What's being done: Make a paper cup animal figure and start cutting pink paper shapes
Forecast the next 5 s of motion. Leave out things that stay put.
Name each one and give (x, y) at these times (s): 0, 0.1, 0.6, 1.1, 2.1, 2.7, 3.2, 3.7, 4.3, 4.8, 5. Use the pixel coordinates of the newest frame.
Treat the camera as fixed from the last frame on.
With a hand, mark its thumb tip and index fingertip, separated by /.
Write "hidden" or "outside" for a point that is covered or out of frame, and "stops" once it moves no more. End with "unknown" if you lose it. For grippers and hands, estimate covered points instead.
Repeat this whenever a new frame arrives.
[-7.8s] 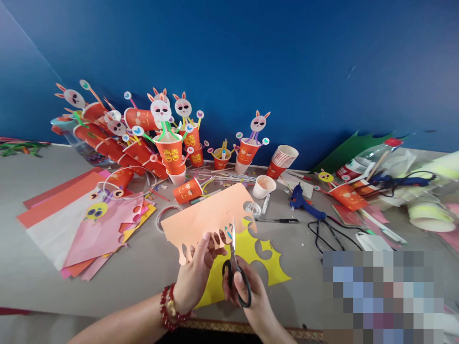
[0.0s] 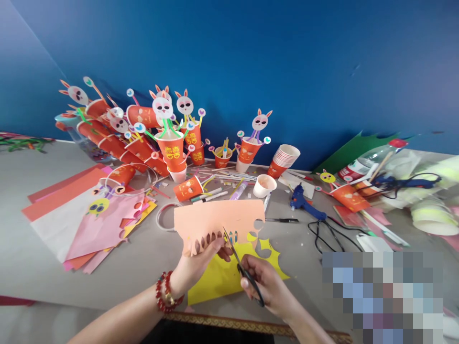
black-handled scissors: (241, 267) (241, 267) (241, 267) (241, 267) (238, 265) (237, 264) (239, 263) (239, 262) (239, 261) (254, 267) (251, 274)
peach-pink paper sheet with cutouts: hidden (218, 221) (220, 222) (218, 222) (214, 221) (213, 220) (217, 216) (217, 216) (217, 216) (227, 223) (222, 235)
right hand: (238, 277)/(251, 278) (238, 277)/(252, 278) (238, 276)/(252, 279) (238, 276)/(250, 280) (241, 279)/(245, 281) (237, 278)/(246, 281) (241, 275)/(246, 279) (242, 273)/(244, 277) (240, 273)/(243, 278) (245, 281)/(266, 279) (249, 294)/(266, 287)

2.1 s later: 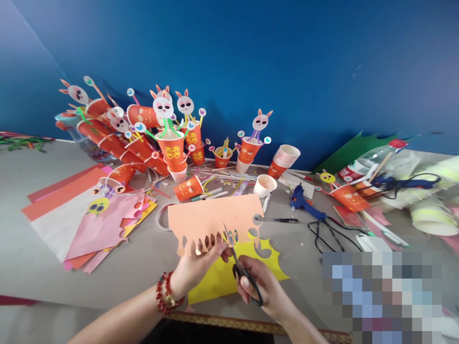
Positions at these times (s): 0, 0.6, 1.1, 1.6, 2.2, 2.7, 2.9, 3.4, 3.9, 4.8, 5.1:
black-handled scissors: (238, 265) (237, 264) (239, 263) (239, 262) (239, 261) (254, 267) (251, 273) (258, 278) (255, 276) (253, 273) (252, 272)
peach-pink paper sheet with cutouts: (214, 221) (213, 220) (218, 216) (218, 216) (218, 215) (227, 222) (222, 234) (225, 243) (223, 243) stops
left hand: (226, 240)/(230, 255) (224, 239)/(229, 254) (204, 228)/(212, 227) unknown
right hand: (241, 279)/(245, 280) (238, 278)/(246, 281) (241, 275)/(246, 279) (242, 273)/(244, 277) (241, 273)/(244, 278) (245, 281)/(266, 279) (249, 294)/(266, 287) (265, 297)/(268, 292) (261, 293)/(266, 289) (258, 289)/(262, 285) (258, 290)/(258, 285)

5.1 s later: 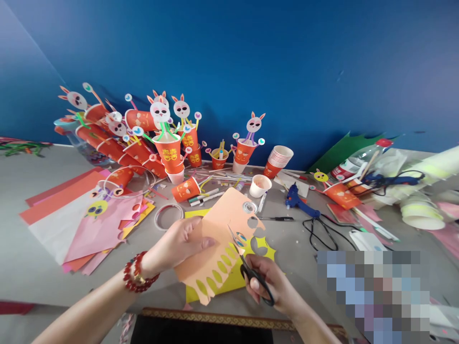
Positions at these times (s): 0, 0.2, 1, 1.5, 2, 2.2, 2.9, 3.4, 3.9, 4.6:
black-handled scissors: (247, 268) (246, 267) (244, 263) (258, 257) (258, 245) (257, 248) hidden hidden hidden (258, 246)
peach-pink paper sheet with cutouts: (217, 241) (216, 241) (216, 241) (201, 229) (204, 238) (206, 239) (211, 247) (190, 230) (188, 228) (289, 236)
left hand: (218, 240)/(218, 237) (217, 241)/(217, 237) (219, 238)/(216, 236) (202, 229)/(199, 226) (205, 236)/(205, 232) (208, 240)/(208, 236) (212, 245)/(209, 243) (192, 228)/(192, 225) (188, 224)/(189, 223) (211, 240)/(212, 241)
right hand: (252, 283)/(254, 280) (251, 281)/(254, 279) (243, 274)/(253, 277) (260, 269)/(266, 263) (265, 255)/(272, 249) (266, 260)/(269, 255) (240, 248)/(244, 258) (244, 249)/(247, 257) (242, 244)/(242, 249) (300, 212)/(297, 214)

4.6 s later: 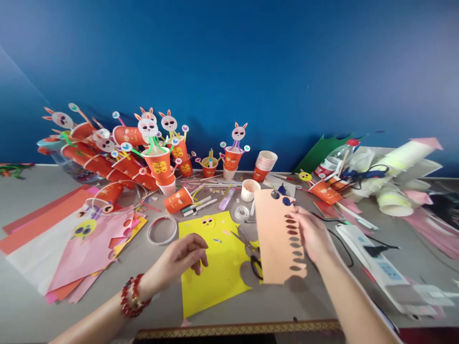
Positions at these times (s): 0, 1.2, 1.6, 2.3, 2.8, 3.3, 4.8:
black-handled scissors: (250, 248) (255, 252) (266, 252) (235, 255) (232, 257) (232, 271) (230, 276)
peach-pink paper sheet with cutouts: (278, 236) (269, 215) stops
small paper ear with blue center: hidden hidden (225, 255) (220, 265) (218, 263) (216, 254) (218, 251)
left hand: (205, 248)/(206, 250) (226, 229)/(225, 234) (215, 261)/(223, 266) (207, 262)/(214, 257) (216, 264)/(214, 266) (217, 250)/(211, 255) (218, 248)/(213, 252)
right hand: (286, 212)/(284, 213) (267, 261)/(269, 261) (262, 266)/(258, 258) (220, 275)/(234, 260) (219, 269)/(235, 260) (234, 284)/(235, 284) (226, 288)/(239, 288)

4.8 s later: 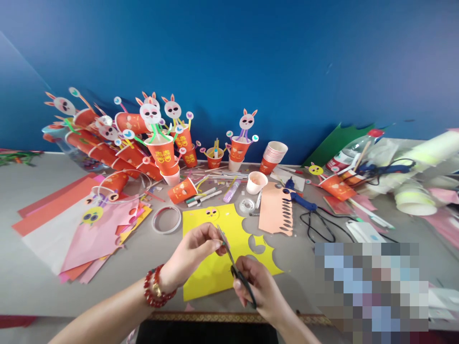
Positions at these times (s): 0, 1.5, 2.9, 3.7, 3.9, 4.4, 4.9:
black-handled scissors: (235, 269) (216, 225) (227, 261) (236, 255) (247, 246) (243, 249) (241, 247)
small paper ear with blue center: (222, 244) hidden (215, 237) (214, 238) (213, 237) (218, 238) hidden
left hand: (223, 241)/(218, 245) (210, 231)/(207, 235) (212, 232)/(208, 237) (212, 230)/(208, 236) (212, 229)/(210, 237) (216, 235)/(212, 240) (213, 238)/(217, 236)
right hand: (230, 281)/(243, 280) (223, 235)/(221, 226) (223, 271)/(232, 274) (227, 264)/(244, 266) (250, 255)/(253, 249) (247, 248)/(247, 243) (217, 217)/(215, 211)

